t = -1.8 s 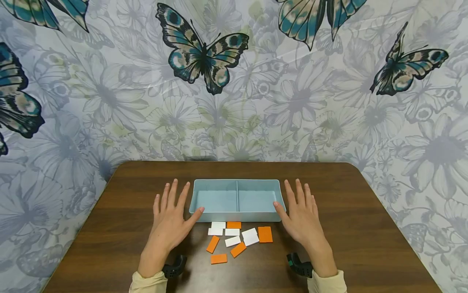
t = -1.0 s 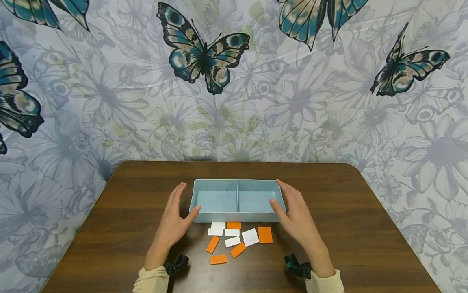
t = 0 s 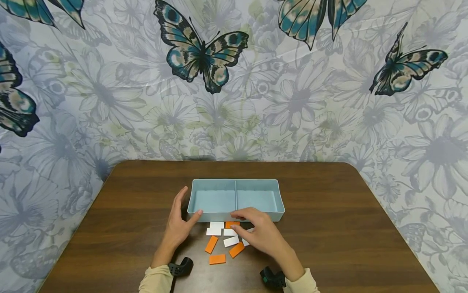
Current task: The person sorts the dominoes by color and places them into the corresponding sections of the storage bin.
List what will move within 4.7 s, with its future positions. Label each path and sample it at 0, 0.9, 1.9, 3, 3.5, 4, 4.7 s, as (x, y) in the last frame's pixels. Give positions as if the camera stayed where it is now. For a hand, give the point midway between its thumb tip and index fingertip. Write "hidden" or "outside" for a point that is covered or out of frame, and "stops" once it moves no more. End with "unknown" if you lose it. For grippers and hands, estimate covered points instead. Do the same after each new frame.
orange domino: (211, 244) (211, 244) (211, 244) (208, 245) (208, 246) (209, 238) (218, 218)
right hand: (230, 225) (213, 240) (208, 250) (205, 249) (205, 249) (207, 239) (217, 219)

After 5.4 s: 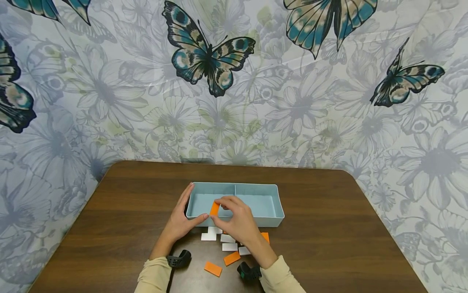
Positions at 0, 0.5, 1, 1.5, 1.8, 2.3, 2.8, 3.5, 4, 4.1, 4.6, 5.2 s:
orange domino: (214, 210) (209, 202) (202, 200) (199, 202) (198, 203) (196, 206) stops
right hand: (212, 212) (205, 204) (198, 202) (194, 203) (194, 204) (193, 206) (192, 207) (191, 208) (191, 205) (191, 204) (198, 200) (207, 208)

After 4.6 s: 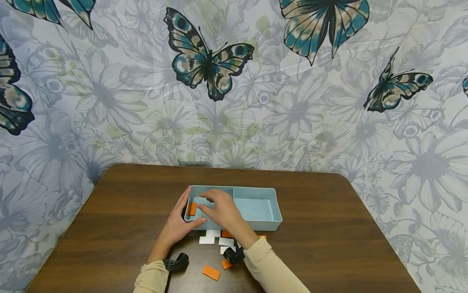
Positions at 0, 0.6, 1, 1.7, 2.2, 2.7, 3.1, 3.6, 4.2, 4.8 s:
right hand: (197, 202) (206, 210) (211, 221) (208, 249) (206, 267) (203, 276) (206, 277) (206, 276) (207, 274) (203, 273)

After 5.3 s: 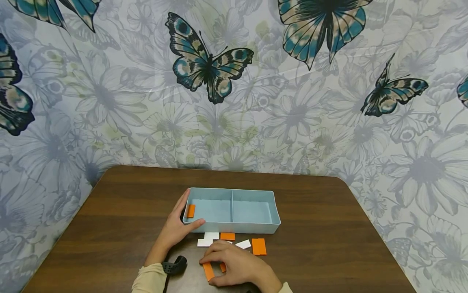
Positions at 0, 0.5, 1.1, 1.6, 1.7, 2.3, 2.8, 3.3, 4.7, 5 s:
orange domino: (208, 272) (208, 270) (208, 270) (208, 264) (209, 262) (211, 244) (212, 232) (213, 221) (208, 209) (206, 208)
right hand: (202, 276) (205, 274) (204, 273) (205, 267) (205, 265) (208, 247) (210, 235) (210, 224) (206, 210) (203, 210)

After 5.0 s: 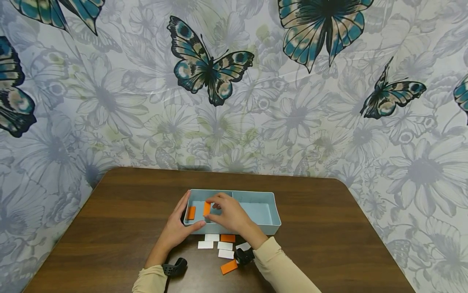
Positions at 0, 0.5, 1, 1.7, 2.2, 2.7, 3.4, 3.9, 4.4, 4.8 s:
orange domino: (207, 209) (204, 208) (202, 208) (198, 211) stops
right hand: (204, 211) (201, 210) (199, 210) (195, 212) (195, 214) (195, 215) (195, 215) (194, 214) (195, 209) (201, 210)

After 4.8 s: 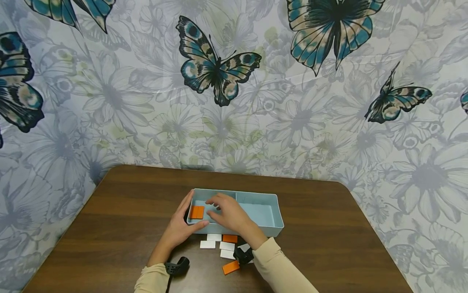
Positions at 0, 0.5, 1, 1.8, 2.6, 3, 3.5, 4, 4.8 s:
pair of orange dominoes: hidden hidden hidden (260, 248) (260, 248) (260, 248) (261, 250) (262, 248) (254, 235)
right hand: (205, 210) (212, 215) (217, 227) (240, 242) (257, 251) (262, 252) (263, 252) (264, 251) (256, 238)

